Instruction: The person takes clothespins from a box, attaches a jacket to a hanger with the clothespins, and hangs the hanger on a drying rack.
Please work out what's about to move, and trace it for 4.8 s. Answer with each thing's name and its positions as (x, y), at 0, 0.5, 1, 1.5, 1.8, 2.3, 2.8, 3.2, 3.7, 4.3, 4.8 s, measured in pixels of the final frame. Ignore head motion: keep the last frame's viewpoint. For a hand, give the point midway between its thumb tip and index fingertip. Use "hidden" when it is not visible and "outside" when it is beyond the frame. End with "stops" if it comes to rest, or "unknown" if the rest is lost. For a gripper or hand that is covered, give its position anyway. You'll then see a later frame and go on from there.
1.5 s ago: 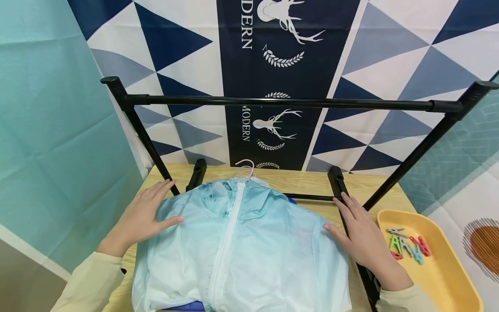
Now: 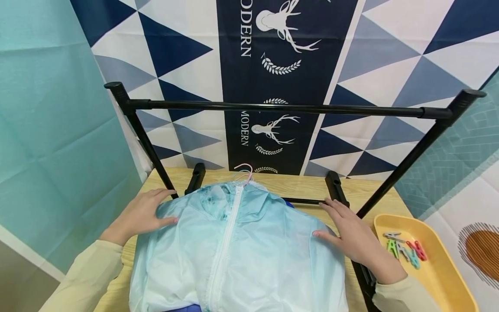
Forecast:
pink hanger: (249, 180) (249, 180) (249, 179) (249, 176) (251, 174) (255, 170) (259, 169) stops
right hand: (325, 218) (317, 226) (316, 230) (317, 233) (319, 234) (328, 227) (332, 223) (335, 224) (351, 229) (382, 237) (398, 233)

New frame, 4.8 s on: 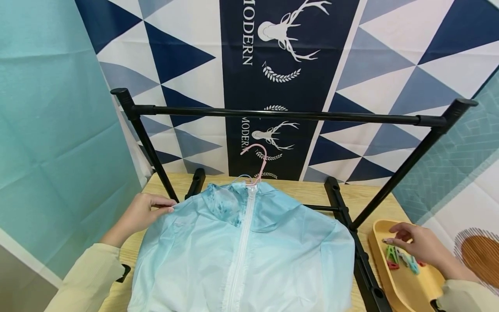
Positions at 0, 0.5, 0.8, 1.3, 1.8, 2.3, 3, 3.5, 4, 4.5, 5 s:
gray clothespin: (391, 242) (391, 242) (391, 242) (393, 243) (393, 243) (397, 242) (393, 239) (376, 233) (360, 221) (343, 214) (333, 209)
right hand: (396, 237) (401, 237) (404, 240) (406, 242) (407, 246) (409, 243) (404, 239) (390, 233) (372, 219) (355, 211) (343, 205)

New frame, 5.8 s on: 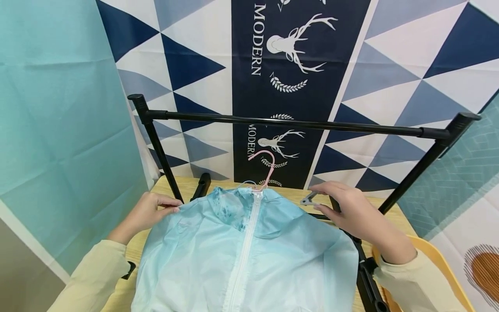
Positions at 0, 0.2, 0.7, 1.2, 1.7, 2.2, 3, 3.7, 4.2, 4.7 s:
pink hanger: (267, 182) (266, 182) (266, 182) (266, 181) (267, 181) (270, 174) (273, 172) (269, 181) stops
gray clothespin: (310, 200) (303, 199) (292, 195) (279, 195) (263, 199) (253, 196) (231, 192) (212, 191) (208, 194) (209, 196)
right hand: (320, 199) (314, 198) (303, 195) (289, 196) (275, 202) (263, 199) (242, 192) (223, 188) (216, 191) (213, 189)

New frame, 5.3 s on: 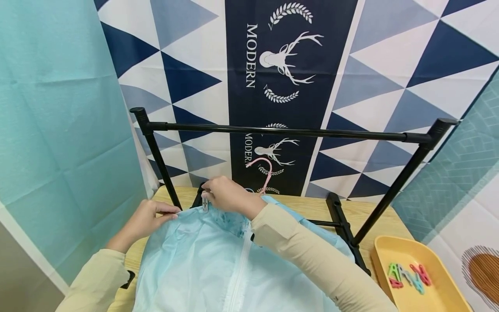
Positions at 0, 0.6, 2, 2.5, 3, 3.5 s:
right hand: (209, 192) (224, 199) (287, 219) (313, 219) (344, 222) (374, 236)

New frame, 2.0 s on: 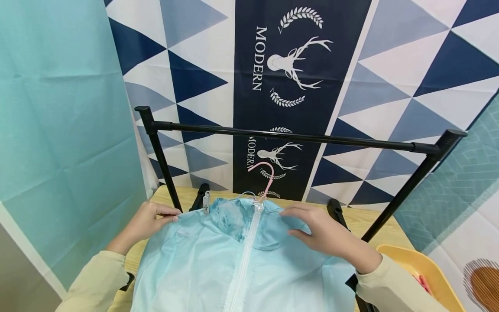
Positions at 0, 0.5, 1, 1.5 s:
right hand: (292, 225) (319, 226) (349, 230) (379, 244)

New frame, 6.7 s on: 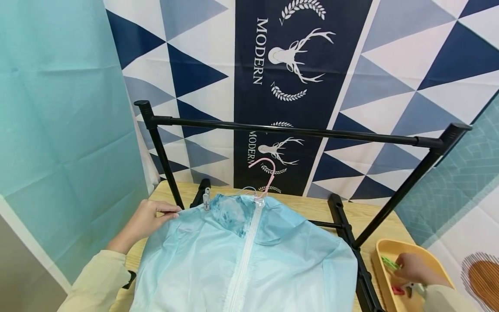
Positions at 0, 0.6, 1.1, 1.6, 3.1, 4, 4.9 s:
green clothespin: hidden (394, 253) (386, 242) (371, 233) (337, 216) (322, 212) (309, 216)

